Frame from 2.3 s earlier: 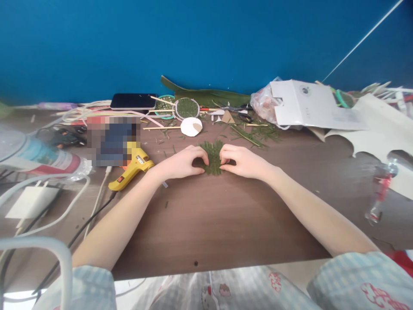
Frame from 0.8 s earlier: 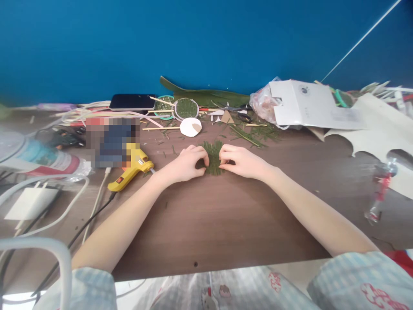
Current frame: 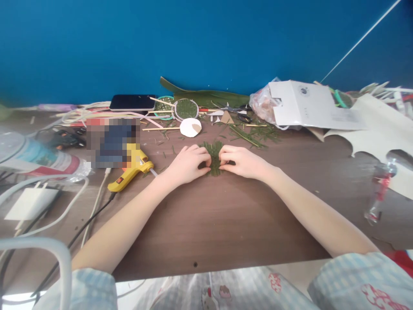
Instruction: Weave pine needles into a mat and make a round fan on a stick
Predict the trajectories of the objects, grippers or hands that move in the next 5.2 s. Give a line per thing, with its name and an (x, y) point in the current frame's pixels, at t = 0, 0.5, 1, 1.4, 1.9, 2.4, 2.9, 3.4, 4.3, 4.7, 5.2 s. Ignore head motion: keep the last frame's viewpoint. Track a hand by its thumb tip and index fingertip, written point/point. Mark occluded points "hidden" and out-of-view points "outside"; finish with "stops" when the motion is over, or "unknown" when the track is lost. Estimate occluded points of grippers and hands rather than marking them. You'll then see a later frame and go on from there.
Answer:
left hand: (209, 168)/(207, 168) (201, 161)/(207, 162) (200, 161)/(210, 164) (204, 160)/(204, 148) (204, 160)/(204, 149) (203, 161)/(203, 150) (203, 160)/(202, 151) (204, 163)/(209, 159) (205, 161)/(202, 152) stops
right hand: (222, 166)/(227, 170) (233, 143)/(233, 147) (244, 140)/(241, 138) (218, 155)/(218, 149) (218, 157)/(218, 152) (218, 157)/(218, 152) (218, 157)/(219, 153) (233, 151)/(225, 151) (222, 157)/(218, 152) (218, 160)/(214, 153) (218, 160)/(214, 153)

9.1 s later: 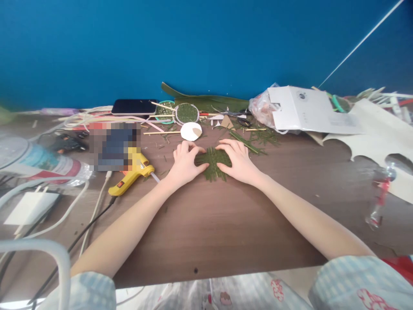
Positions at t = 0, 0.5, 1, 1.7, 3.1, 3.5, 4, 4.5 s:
woven green leaf mat: (213, 164) (213, 164) (213, 164) (218, 164) (219, 169) stops
thin green leaf strip: (245, 142) (245, 142) (245, 142) (245, 142) (240, 141) (235, 141) (221, 149) (217, 150)
left hand: (206, 165)/(204, 153) (205, 165)/(204, 154) (206, 164)/(204, 154) (211, 169)/(212, 165) (205, 169)/(216, 170) (201, 164)/(213, 164) (199, 150)/(202, 152) (198, 151)/(200, 158)
right hand: (219, 164)/(216, 152) (219, 164)/(217, 155) (220, 164)/(218, 153) (231, 154)/(226, 149) (244, 144)/(236, 140) (241, 144)/(234, 142) (232, 149)/(224, 147) (227, 150)/(225, 151)

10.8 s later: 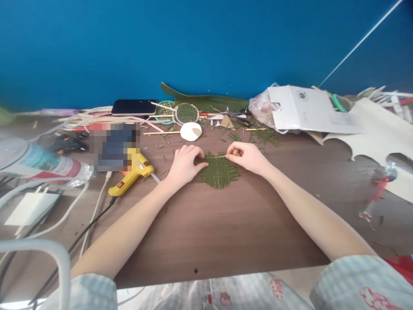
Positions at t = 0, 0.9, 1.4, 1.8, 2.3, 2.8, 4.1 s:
thin green leaf strip: (217, 157) (218, 156) (217, 156) (214, 153) (207, 149) (205, 149) (203, 150)
left hand: (205, 164)/(201, 160) (206, 164)/(207, 159) (204, 165)/(207, 159) (206, 163)/(208, 161) (208, 162)/(208, 161) (206, 155)/(207, 161) (204, 156)/(204, 164)
right hand: (227, 157)/(230, 158) (227, 157)/(230, 158) (226, 155)/(227, 157) (219, 149)/(216, 152) (210, 144)/(209, 147) (207, 147)/(200, 147) (214, 156)/(210, 156)

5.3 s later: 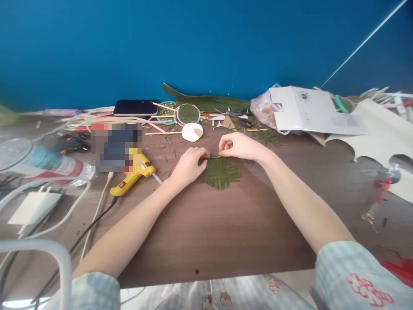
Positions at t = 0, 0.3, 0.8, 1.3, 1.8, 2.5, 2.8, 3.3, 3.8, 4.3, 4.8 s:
left hand: (203, 162)/(208, 160) (204, 161)/(209, 160) (204, 161)/(212, 160) (209, 162)/(211, 160) (213, 157)/(213, 158) (209, 156)/(212, 159) (209, 156)/(212, 158) (210, 155)/(212, 158) (209, 158)/(213, 159) (207, 159)/(214, 160) (205, 160)/(212, 154)
right hand: (221, 155)/(222, 153) (222, 157)/(224, 156) (222, 157)/(224, 155) (217, 150)/(217, 148) (210, 147)/(211, 147) (222, 161)/(216, 156) (222, 161)/(216, 157) (216, 155)/(216, 156) (215, 159)/(217, 160) (222, 153)/(224, 155) (216, 154)/(217, 157)

